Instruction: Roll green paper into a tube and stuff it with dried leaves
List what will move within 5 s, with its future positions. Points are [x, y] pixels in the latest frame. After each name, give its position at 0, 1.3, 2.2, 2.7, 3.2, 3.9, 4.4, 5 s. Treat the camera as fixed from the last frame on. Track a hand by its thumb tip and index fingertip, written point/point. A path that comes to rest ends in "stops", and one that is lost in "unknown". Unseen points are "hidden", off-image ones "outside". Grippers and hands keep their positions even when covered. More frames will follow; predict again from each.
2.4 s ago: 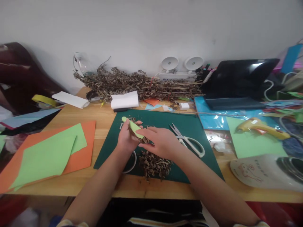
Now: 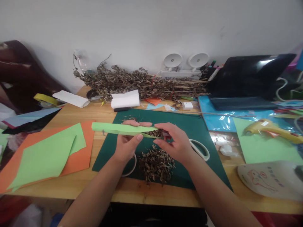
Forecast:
rolled green paper strip: [125, 129] [130, 128] [130, 140] [118, 127] [120, 125] [123, 124] [130, 126] [133, 126]
small clump of dried leaves: [155, 134] [155, 141] [156, 136] [157, 134] [153, 134] [160, 132] [160, 123] [160, 123]
left hand: [142, 135]/[138, 126] [147, 140]/[147, 131] [156, 147]/[153, 134] [140, 130]/[137, 127] [137, 126]/[137, 125] [137, 124]/[136, 124] [147, 130]/[145, 129] [152, 131]/[147, 128]
right hand: [155, 140]/[154, 128] [158, 144]/[152, 137] [154, 143]/[152, 135] [159, 137]/[155, 133] [154, 133]/[154, 127] [158, 133]/[158, 129] [154, 139]/[152, 134] [158, 132]/[155, 135]

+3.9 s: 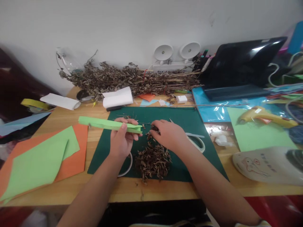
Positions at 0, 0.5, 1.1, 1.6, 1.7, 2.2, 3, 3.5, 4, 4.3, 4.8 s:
rolled green paper strip: [111, 125] [120, 126] [123, 125] [124, 124] [124, 124] [124, 124] [131, 124] [139, 128] [142, 124] [146, 127] [141, 140]
small clump of dried leaves: [153, 129] [153, 120] stops
left hand: [126, 123]/[126, 124] [137, 129]/[136, 128] [144, 129]/[139, 126] [145, 130]/[138, 128] [145, 131]/[138, 130] [141, 129]/[137, 128] [145, 131]/[142, 129] [142, 135]/[142, 128] [145, 134]/[145, 136] [142, 133]/[137, 120] [134, 126]/[133, 121]
right hand: [152, 130]/[151, 126] [146, 137]/[144, 132] [150, 130]/[148, 133] [150, 131]/[149, 136] [150, 130]/[149, 136] [149, 132]/[149, 136] [150, 132]/[150, 136] [152, 130]/[154, 137] [147, 133]/[150, 137] [149, 132]/[153, 138] [145, 142]/[148, 145]

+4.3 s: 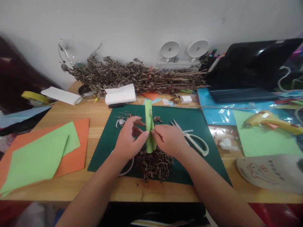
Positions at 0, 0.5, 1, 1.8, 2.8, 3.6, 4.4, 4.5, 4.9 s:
rolled green paper strip: [150, 126] [144, 139] [145, 143] [147, 134] [145, 129] [148, 140] [146, 144] [149, 145] [138, 147]
left hand: [146, 132]/[141, 119] [137, 125]/[136, 120] [140, 127]/[143, 125] [146, 129]/[143, 129] [145, 132]/[146, 131] [142, 129]/[138, 137] [139, 129]/[138, 115] [138, 129]/[139, 117] [136, 130]/[140, 130]
right hand: [152, 131]/[156, 138] [148, 141]/[151, 145] [149, 143]/[151, 146] [151, 136]/[153, 139] [153, 134]/[148, 128] [155, 129]/[163, 137] [151, 134]/[162, 140] [151, 134]/[162, 141] [156, 131]/[157, 134]

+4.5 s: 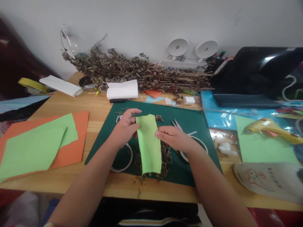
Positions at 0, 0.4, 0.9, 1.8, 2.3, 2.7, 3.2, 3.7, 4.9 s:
rolled green paper strip: [149, 144] [138, 145] [139, 151] [145, 153] [146, 151] [146, 152] [147, 151] [147, 151] [138, 152]
thin strip of used tape: hidden hidden hidden hidden [151, 155] [157, 133] [159, 129] [177, 115] hidden
left hand: [140, 126]/[141, 114] [137, 127]/[141, 128] [141, 140]/[143, 133] [144, 160]/[151, 143] [146, 169]/[152, 143] [146, 170]/[152, 142] [147, 168]/[152, 139] [148, 169]/[153, 140] [151, 187]/[143, 172]
right hand: [153, 133]/[163, 140] [157, 129]/[157, 133] [142, 154]/[143, 153] [152, 151]/[153, 153] [154, 149]/[156, 152] [160, 130]/[159, 129] [165, 123]/[164, 124] [190, 112]/[192, 111] [145, 221]/[146, 177]

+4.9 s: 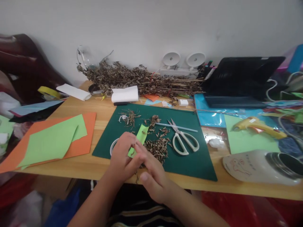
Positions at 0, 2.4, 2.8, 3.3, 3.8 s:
left hand: [142, 154]/[139, 149] [130, 173]/[141, 172] [130, 165]/[131, 169] [133, 131]/[127, 128] [134, 132]/[130, 137]
right hand: [138, 178]/[138, 146] outside/[96, 221] [132, 169]/[128, 151] [149, 133]/[150, 135] [147, 132]/[147, 132]

